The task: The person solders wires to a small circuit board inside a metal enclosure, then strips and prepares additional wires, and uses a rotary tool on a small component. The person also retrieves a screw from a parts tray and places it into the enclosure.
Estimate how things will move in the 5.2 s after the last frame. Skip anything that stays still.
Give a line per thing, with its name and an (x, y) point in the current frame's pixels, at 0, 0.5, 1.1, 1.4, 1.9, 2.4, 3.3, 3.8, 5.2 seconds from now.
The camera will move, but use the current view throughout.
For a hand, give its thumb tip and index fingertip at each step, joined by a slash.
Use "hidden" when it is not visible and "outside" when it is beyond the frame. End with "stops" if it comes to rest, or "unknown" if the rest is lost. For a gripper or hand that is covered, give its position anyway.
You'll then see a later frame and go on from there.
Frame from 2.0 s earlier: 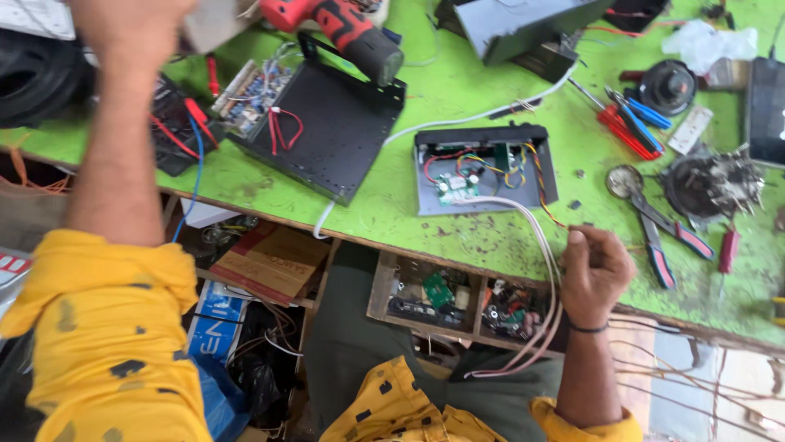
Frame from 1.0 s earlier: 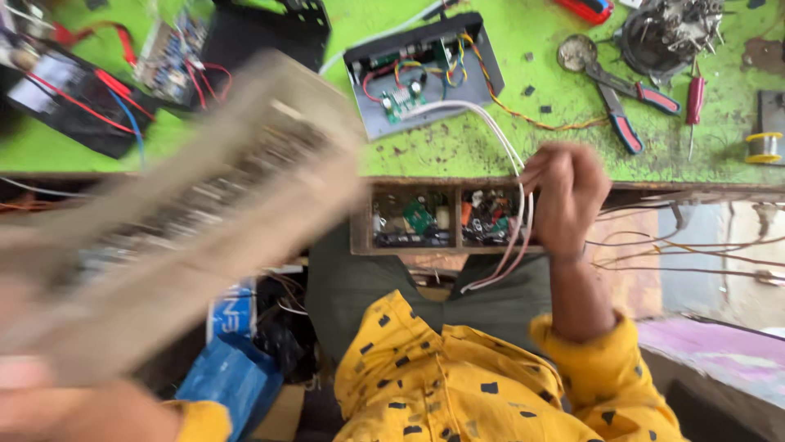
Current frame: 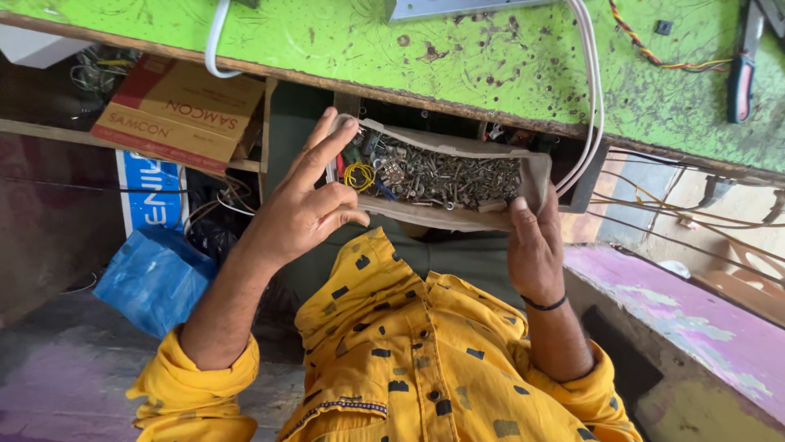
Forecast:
small yellow wire coil: (358, 177) (356, 170) (379, 180) (425, 188) stops
left hand: (368, 219)/(344, 205) (371, 218)/(366, 197) (361, 203)/(356, 209) (380, 211)/(360, 209) (366, 215)/(359, 210) (357, 207)/(355, 209) (363, 212)/(359, 208) (360, 209)/(358, 208) (344, 237)/(344, 229)
right hand: (524, 204)/(533, 166) (528, 224)/(582, 185) (409, 256)/(425, 184) (466, 259)/(483, 197) (456, 213)/(446, 203) (404, 227)/(405, 191) (463, 196)/(459, 178) (428, 171)/(439, 169) (484, 225)/(472, 207)

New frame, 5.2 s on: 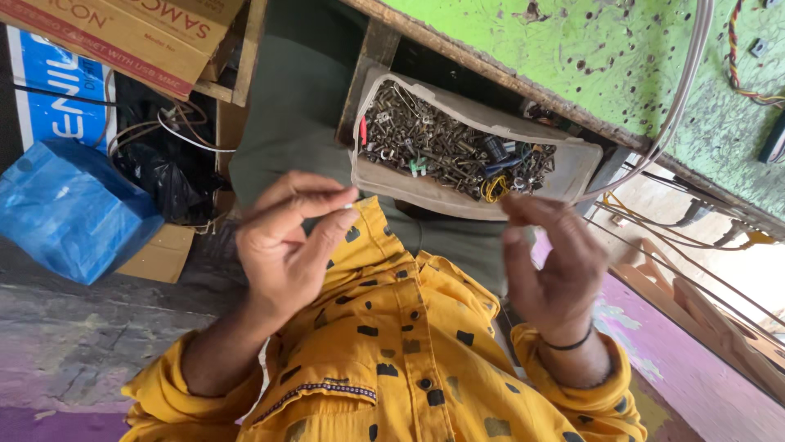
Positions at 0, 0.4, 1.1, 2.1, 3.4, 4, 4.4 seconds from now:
small metal screw: (348, 205) (357, 198) hidden (337, 213) (422, 267) hidden hidden
small yellow wire coil: (494, 188) (494, 188) (494, 188) (494, 188) (494, 188) (494, 188) (382, 163)
left hand: (351, 213)/(352, 204) (360, 205)/(353, 197) (373, 226)/(371, 217) (339, 215)/(331, 207) (420, 282)/(414, 256) (416, 286)/(413, 229) (387, 173)/(371, 146)
right hand: (515, 227)/(508, 205) (522, 201)/(519, 186) (391, 220)/(375, 142) (539, 179)/(536, 163) (440, 281)/(434, 269) (450, 262)/(451, 242) (735, 129)/(739, 120)

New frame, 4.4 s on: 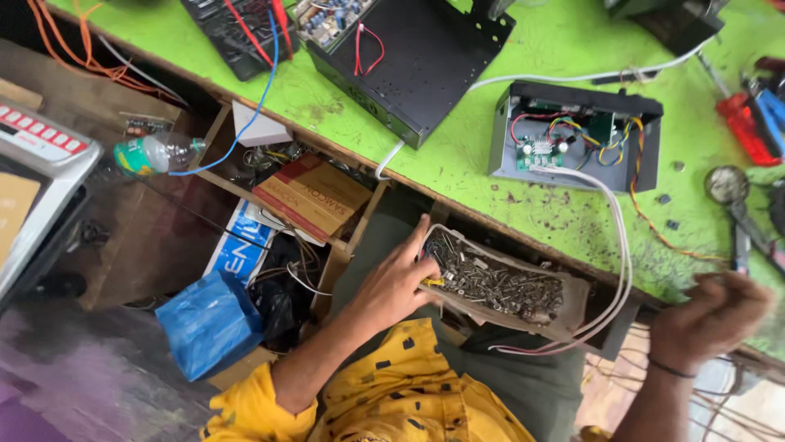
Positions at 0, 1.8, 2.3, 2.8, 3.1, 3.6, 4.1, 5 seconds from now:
open gray metal enclosure: (577, 138) (577, 138) (577, 138) (577, 138) (543, 130) (520, 163) (542, 172) (567, 174)
small green circuit board with white wires: (540, 153) (540, 153) (540, 153) (540, 153) (524, 148) (504, 184) (524, 189) (542, 191)
right hand: (716, 288)/(716, 282) (690, 272)/(693, 267) (695, 274)/(697, 270) (684, 256)/(698, 240) (662, 215)/(677, 205) (665, 211)/(673, 202) (719, 235)/(727, 217) (586, 284)/(597, 276)

